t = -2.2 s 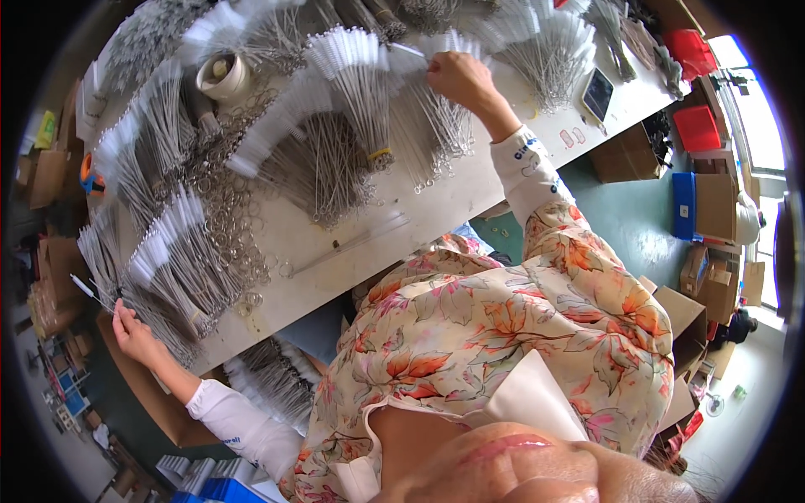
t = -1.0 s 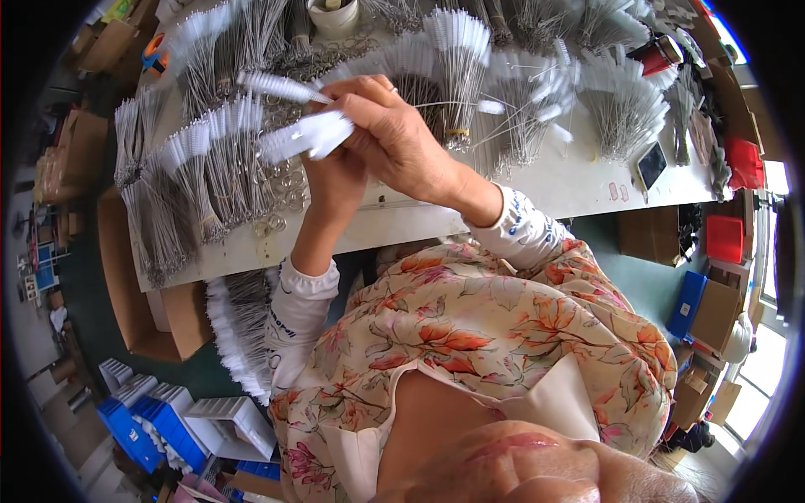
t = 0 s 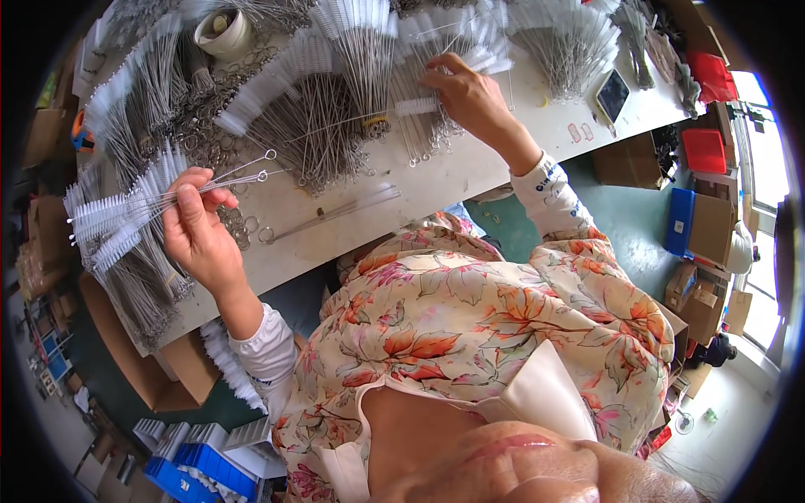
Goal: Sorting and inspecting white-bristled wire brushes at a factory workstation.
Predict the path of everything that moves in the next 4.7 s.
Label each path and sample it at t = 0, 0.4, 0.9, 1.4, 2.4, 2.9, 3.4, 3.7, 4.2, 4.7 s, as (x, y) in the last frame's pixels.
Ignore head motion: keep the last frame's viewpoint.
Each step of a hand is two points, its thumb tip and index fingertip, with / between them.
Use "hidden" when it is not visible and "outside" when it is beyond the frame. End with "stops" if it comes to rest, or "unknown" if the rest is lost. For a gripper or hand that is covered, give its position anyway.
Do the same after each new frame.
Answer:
bunch of white-bristled wire brushes: (157, 204) (283, 252) (240, 270) (335, 284) (278, 280) (235, 291) (236, 309) (221, 319) (217, 336) (213, 381)
thin wire brushes on a ring: (333, 213) (333, 213) hidden hidden (270, 265) (275, 269) (259, 282) (243, 294) (248, 298) (233, 332)
left hand: (184, 190)/(202, 176) (293, 183)/(284, 168) (221, 361)/(108, 221) (327, 300)/(313, 295) (239, 291)/(241, 277) (228, 296)/(205, 288) (204, 306)/(189, 286) (185, 314)/(195, 302) (189, 344)/(196, 327) (163, 387)/(164, 369)
right hand: (446, 89)/(427, 81) (303, 133)/(274, 149) (237, 276)/(229, 274) (321, 283)/(334, 287) (282, 277)/(281, 273) (228, 283)/(233, 283) (230, 304)/(224, 297) (222, 312)/(220, 305) (214, 321)/(211, 313) (205, 360)/(182, 343)

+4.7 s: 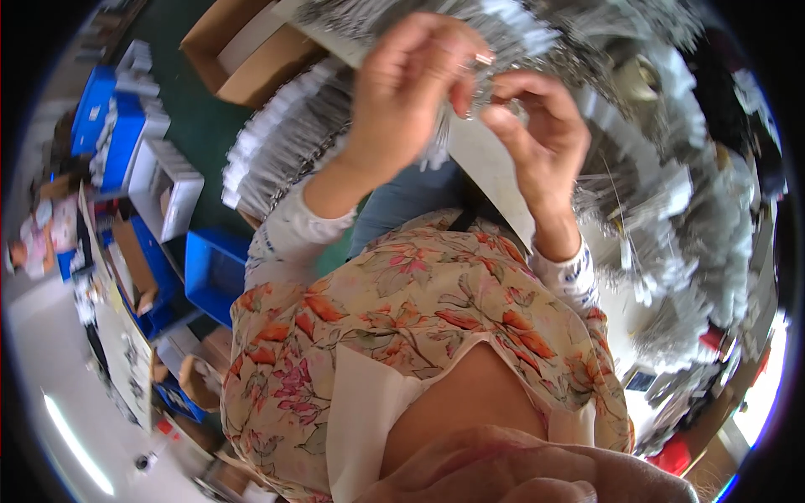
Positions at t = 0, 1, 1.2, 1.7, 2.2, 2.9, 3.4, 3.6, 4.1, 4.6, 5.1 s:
bunch of white-bristled wire brushes: hidden hidden hidden hidden outside outside outside outside hidden (624, 31) (544, 173)
left hand: (455, 40)/(477, 50) (402, 161)/(403, 149) (397, 111)/(416, 105) outside outside (593, 9)/outside (583, 5)/(573, 1) (590, 7)/(580, 2) outside (651, 87)/(653, 94) (627, 158)/(644, 142)
right hand: (481, 111)/(503, 84) (492, 182)/(491, 179) (585, 186)/(585, 177) (706, 151)/(702, 150) (671, 96)/(672, 102) (693, 156)/(695, 161) (688, 157)/(692, 165) (696, 168)/(696, 173) (718, 253)/(718, 260) (771, 212)/(763, 199) (656, 153)/(632, 135)

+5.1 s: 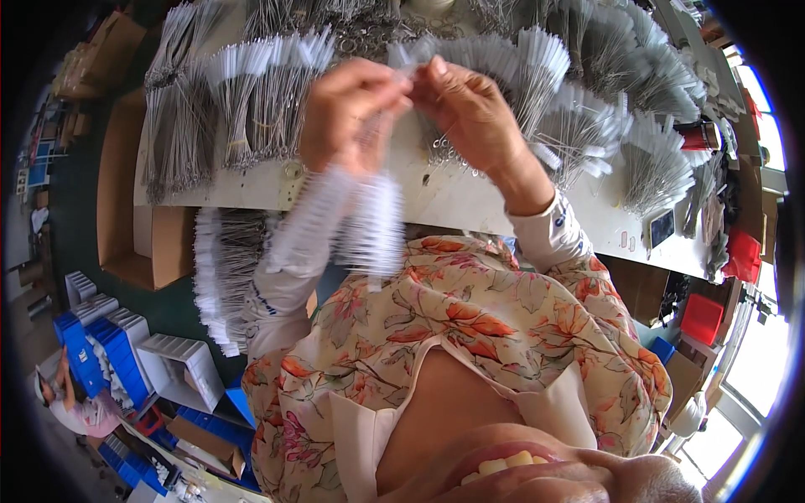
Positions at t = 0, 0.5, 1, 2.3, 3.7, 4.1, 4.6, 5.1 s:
bunch of white-bristled wire brushes: (358, 182) (545, 172) (548, 181) (482, 174) (486, 171) (409, 188) (430, 192) (434, 193)
metal split ring: hidden (355, 146) hidden (384, 182) (374, 191) (378, 173) (370, 160) (367, 175)
left hand: (409, 104)/(404, 81) (405, 200)/(405, 176) (382, 126)/(383, 116) (378, 180)/(388, 163) (368, 189)/(377, 159) (374, 182)/(363, 150) (360, 163)/(371, 132) (288, 96)/(275, 104)
right hand: (443, 64)/(412, 73) (499, 195)/(496, 195) (468, 194)/(463, 192) (406, 203)/(402, 196) (400, 205)/(396, 197) (397, 170)/(387, 172) (383, 174)/(380, 169) (492, 131)/(490, 123)

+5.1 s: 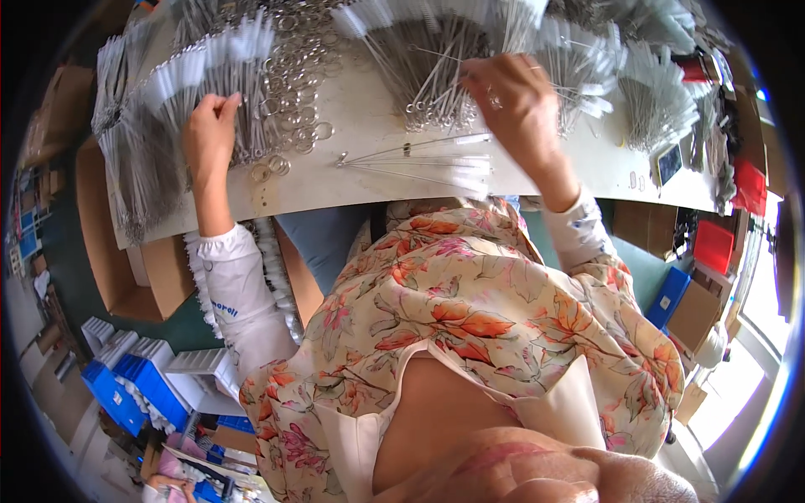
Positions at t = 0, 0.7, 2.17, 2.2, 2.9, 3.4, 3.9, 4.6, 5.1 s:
bunch of white-bristled wire brushes: hidden hidden (144, 139) (144, 136) (177, 126) (181, 131) (184, 135) (189, 144) (199, 143)
left hand: (237, 95)/(227, 108) (143, 154)/(149, 144) (149, 159)/(162, 141) (153, 158)/(166, 141) (174, 153)/(191, 140) unknown
right hand: (477, 84)/(472, 75) (661, 73)/(649, 47) (674, 73)/(666, 68) (671, 73)/(663, 69) (662, 90)/(628, 65) (670, 96)/(669, 90) (668, 99)/(679, 100) (597, 61)/(593, 55) (579, 114)/(580, 92)

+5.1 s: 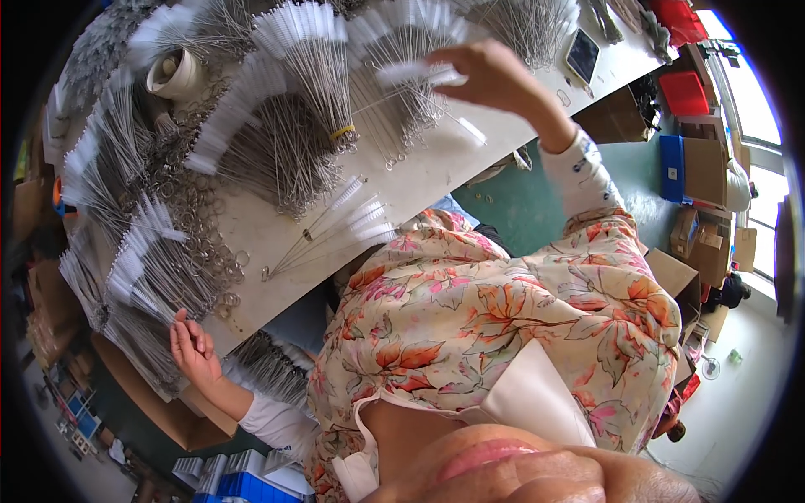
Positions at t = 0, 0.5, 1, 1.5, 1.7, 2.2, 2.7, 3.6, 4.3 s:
bunch of white-bristled wire brushes: (330, 231) (330, 231) (330, 231) (330, 231) (330, 231) (330, 231) (330, 231) (330, 231) (336, 259)
metal split ring: (265, 273) (265, 273) (265, 273) (265, 273) (265, 273) (265, 273) (265, 273) hidden (318, 274)
bunch of white-bristled wire brushes: (169, 312) (171, 315) (175, 315) (180, 305) (181, 300) (189, 270) (199, 269) (289, 211) (306, 302)
single white-bristled wire brush: (447, 114) (444, 51) hidden hidden hidden hidden hidden hidden hidden
left hand: (177, 324)/(182, 308) (181, 333)/(184, 315) (181, 329)/(191, 312) (189, 316)/(202, 301) (189, 306)/(199, 286) (202, 283)/(219, 264) (211, 279)/(231, 264) (270, 222)/(254, 211) (304, 302)/(278, 305)
right hand: (439, 87)/(428, 63) (458, 43)/(454, 41) (438, 32)/(439, 25) outside (296, 68)/(292, 67) (278, 107)/(287, 89) (272, 52)/(284, 45) (235, 128)/(223, 151) (291, 307)/(307, 314)

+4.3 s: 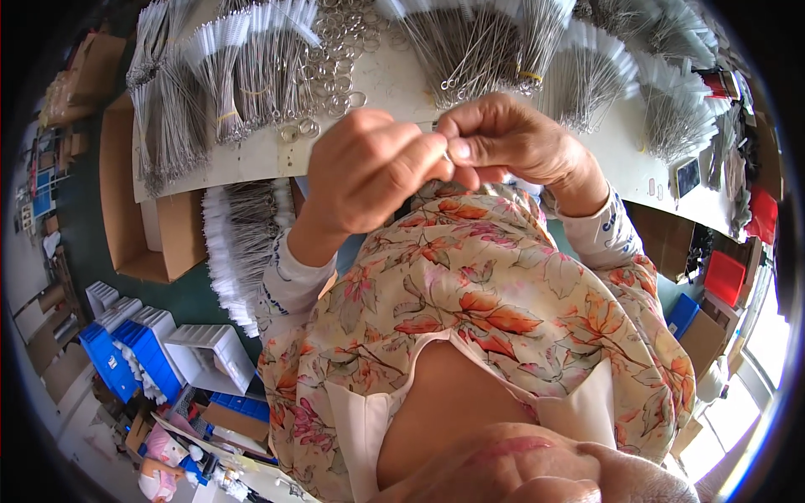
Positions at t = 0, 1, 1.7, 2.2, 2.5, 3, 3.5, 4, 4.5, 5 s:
bunch of white-bristled wire brushes: (443, 166) (397, 128) (378, 148) (326, 122) (328, 130) (337, 141) (289, 144) (221, 272) (204, 257) (215, 225)
metal split ring: (445, 157) (363, 127) (336, 143) (289, 115) (270, 107) (265, 107) (175, 180) (161, 243) (156, 282) hidden
bunch of white-bristled wire brushes: (463, 157) (395, 148) (353, 145) (294, 133) (288, 130) (285, 130) (232, 217) (211, 325) (191, 296) (196, 259)
left hand: (447, 160)/(434, 137) (354, 139)/(362, 128) (315, 166)/(300, 125) (260, 134)/(237, 96) (236, 136)/(231, 88) (226, 150)/(217, 104) (148, 243)/(161, 232) (132, 323)/(135, 308) (136, 320)/(140, 311) (169, 247)/(166, 231)
right hand: (450, 149)/(442, 174) (396, 151)/(394, 145) (352, 143)/(348, 148) (290, 124)/(288, 114) (283, 118)/(272, 114) (262, 103)/(246, 101) (186, 193)/(182, 194) (143, 293)/(150, 281) (166, 296)/(158, 292) (165, 239)/(169, 233)

